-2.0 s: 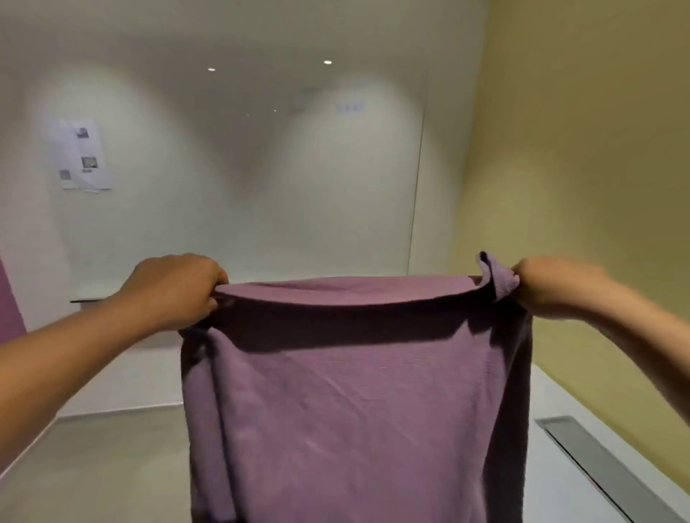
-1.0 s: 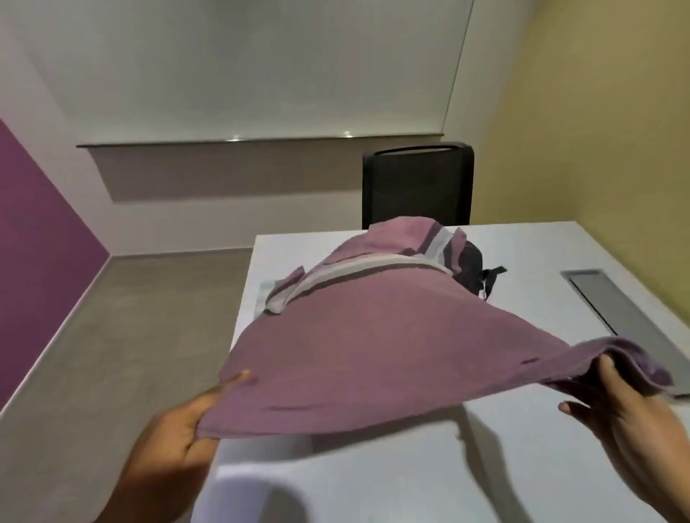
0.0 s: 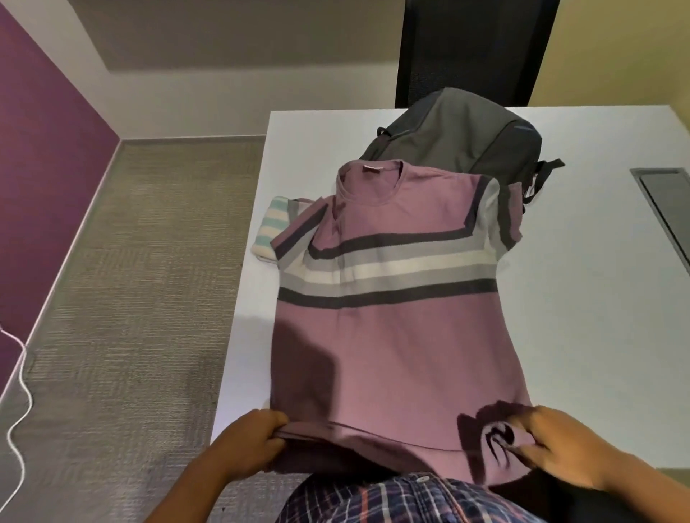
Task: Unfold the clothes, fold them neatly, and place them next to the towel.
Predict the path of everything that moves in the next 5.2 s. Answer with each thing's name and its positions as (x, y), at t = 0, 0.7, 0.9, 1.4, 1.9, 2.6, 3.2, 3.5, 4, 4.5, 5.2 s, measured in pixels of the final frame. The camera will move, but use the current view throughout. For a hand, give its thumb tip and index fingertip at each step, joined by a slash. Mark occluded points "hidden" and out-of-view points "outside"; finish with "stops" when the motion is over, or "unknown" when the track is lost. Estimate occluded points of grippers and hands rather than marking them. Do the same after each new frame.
purple striped T-shirt: (394, 313) (390, 299) (392, 290) (387, 286) (390, 280) (403, 355) (415, 359) (415, 331) (404, 319) (417, 335) (384, 351)
left hand: (278, 439)/(279, 447) (270, 394)/(280, 381) (261, 341)/(272, 337) (315, 404)/(300, 353) (279, 368)/(294, 352) (268, 435)/(265, 453) (279, 377)/(292, 379) (283, 299)/(293, 297) (317, 326)/(294, 307) (321, 347)/(306, 340) (295, 349)/(297, 332)
right hand: (497, 437)/(510, 452) (522, 374)/(521, 383) (540, 325)/(534, 336) (481, 398)/(479, 343) (501, 354)/(490, 334) (563, 450)/(551, 451) (566, 398)/(561, 401) (559, 306)/(547, 307) (460, 327)/(477, 296) (470, 389)/(483, 350) (425, 395)/(436, 354)

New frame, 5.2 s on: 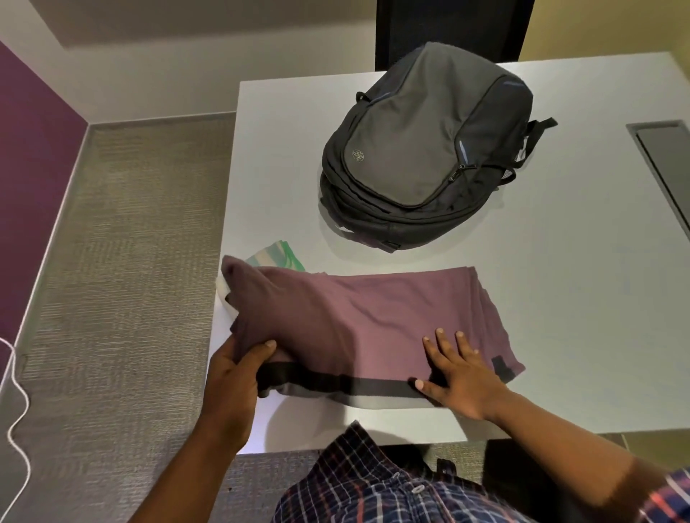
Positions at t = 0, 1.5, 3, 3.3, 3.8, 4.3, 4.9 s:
purple striped T-shirt: (369, 334) (425, 333) (431, 339) (434, 346) (423, 340) stops
green and white striped towel: (270, 260) (270, 260) (270, 260) (270, 260) (270, 260) (270, 260) (268, 275)
left hand: (272, 340)/(273, 322) (385, 357)/(365, 317) (426, 305)/(437, 290) (417, 319)/(411, 304) (417, 321)/(412, 288) (405, 327)/(400, 291) (260, 291)/(270, 267)
right hand: (414, 377)/(425, 332) (477, 341)/(496, 311) (449, 360)/(442, 338) (469, 345)/(486, 314) (412, 351)/(424, 309) stops

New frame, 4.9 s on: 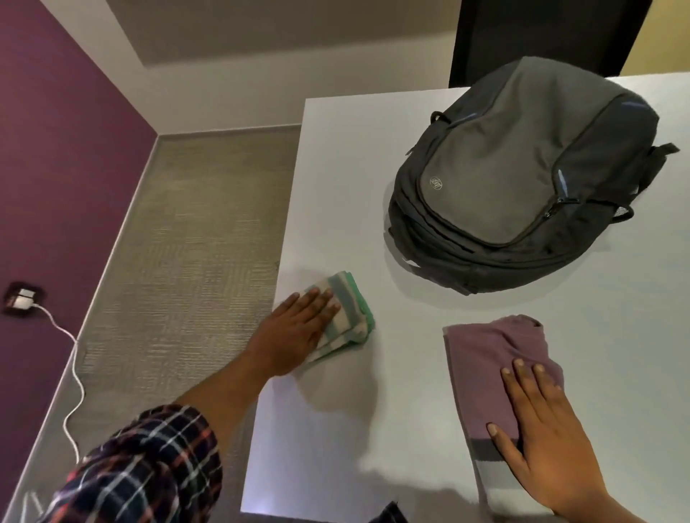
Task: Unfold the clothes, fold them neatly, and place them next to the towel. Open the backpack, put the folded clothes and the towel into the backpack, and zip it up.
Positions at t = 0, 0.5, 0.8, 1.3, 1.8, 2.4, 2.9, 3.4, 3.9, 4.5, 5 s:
purple striped T-shirt: (505, 408) (502, 405) (500, 403) (441, 408) (339, 353) (317, 334) stops
green and white striped towel: (332, 316) (332, 222) (332, 212) stops
gray and black backpack: (523, 176) (523, 176) (523, 176) (523, 176) (523, 176) (523, 176) (523, 176) (523, 176) (518, 193) (543, 297) (548, 303)
left hand: (319, 328)/(330, 301) (340, 231)/(322, 210) (341, 216)/(317, 200) (308, 371)/(295, 346) (294, 366)/(273, 335) (292, 372)/(279, 339) (339, 363)/(326, 326) (346, 366)/(331, 334) (352, 367)/(331, 333) (433, 321)/(411, 286) (429, 302)/(426, 292)
right hand: (492, 422)/(509, 373) (486, 412)/(507, 369) (485, 412)/(505, 365) (415, 418)/(444, 373) (311, 364)/(338, 318) (292, 344)/(316, 301) (413, 381)/(433, 339) (440, 303)/(448, 254) (462, 329)/(462, 279) (566, 480)/(586, 435) (518, 432)/(530, 360)

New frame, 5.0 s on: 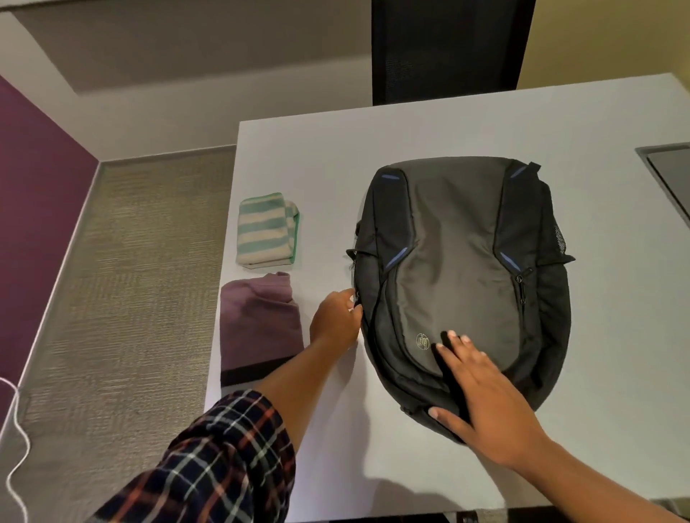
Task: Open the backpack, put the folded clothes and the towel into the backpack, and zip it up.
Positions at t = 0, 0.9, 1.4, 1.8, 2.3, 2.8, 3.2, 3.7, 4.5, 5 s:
left hand: (357, 302)/(356, 293) (376, 387)/(378, 390) (389, 408)/(383, 420) (393, 412)/(387, 417) (396, 375)/(418, 357) (379, 368)/(400, 363) (383, 384)/(408, 365) (464, 412)/(482, 391) (522, 399)/(506, 379) (535, 389)/(519, 368)
right hand: (430, 408)/(439, 343) (423, 376)/(425, 338) (421, 381)/(432, 400) (390, 388)/(386, 409) (401, 398)/(391, 419) (441, 416)/(435, 441) (484, 425)/(486, 463) (510, 422)/(508, 450) (569, 381)/(570, 412) (581, 319)/(579, 336)

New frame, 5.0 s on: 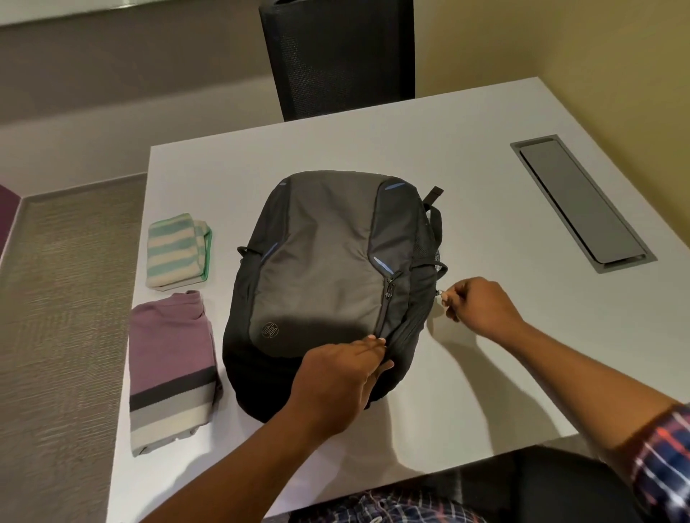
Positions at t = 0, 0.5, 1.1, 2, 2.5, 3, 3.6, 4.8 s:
purple striped T-shirt: (174, 371) (174, 371) (174, 371) (169, 371) (172, 353) (257, 325) (352, 334) (426, 351)
gray and black backpack: (332, 289) (335, 292) (327, 300) (308, 297) (308, 297) (308, 297) (323, 301) (316, 311)
left hand: (387, 364)/(382, 348) (383, 389)/(382, 376) (231, 368)/(223, 355) (157, 384)/(167, 370) (176, 428)/(180, 369) (236, 361)/(247, 329) (317, 436)/(322, 394) (304, 194)/(288, 229)
right hand: (451, 298)/(447, 313) (437, 300)/(439, 292) (317, 368)/(327, 329) (223, 386)/(251, 332) (79, 411)/(111, 308) (230, 377)/(191, 310) (352, 351)/(330, 301) (447, 388)/(468, 334)

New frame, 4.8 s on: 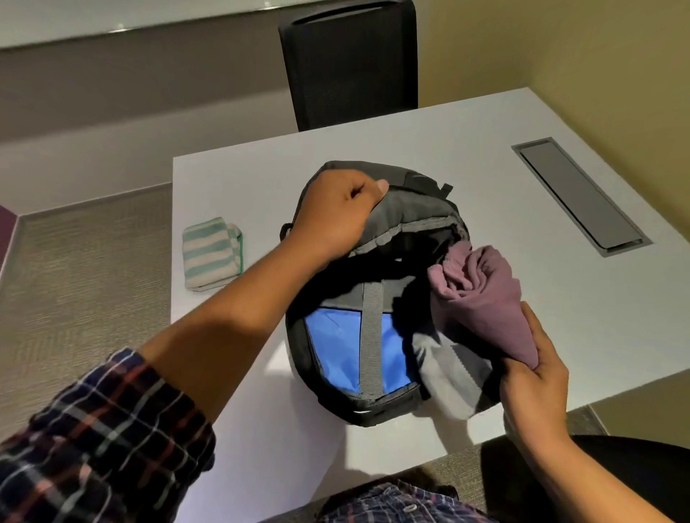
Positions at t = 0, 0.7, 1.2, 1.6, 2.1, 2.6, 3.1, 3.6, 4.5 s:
purple striped T-shirt: (474, 324) (377, 333) (385, 323) (398, 324) (387, 320) (388, 319) (386, 311) (381, 312) (386, 338)
gray and black backpack: (375, 291) (393, 293) (389, 290) (383, 291) (386, 292) (386, 286) (384, 281) (379, 280) (371, 294)
left hand: (381, 180)/(362, 213) (420, 204)/(400, 236) (393, 208)/(383, 235) (396, 214)/(392, 235) (412, 213)/(409, 234) (413, 161)/(410, 185) (416, 150)/(414, 173) (406, 162)/(406, 186) (390, 285)/(381, 305)
right hand: (501, 352)/(517, 302) (397, 353)/(356, 329) (424, 319)/(401, 288) (409, 354)/(406, 296) (361, 329)/(378, 294) (350, 330)/(363, 291) (324, 323)/(335, 282) (342, 319)/(352, 284) (477, 338)/(462, 352)

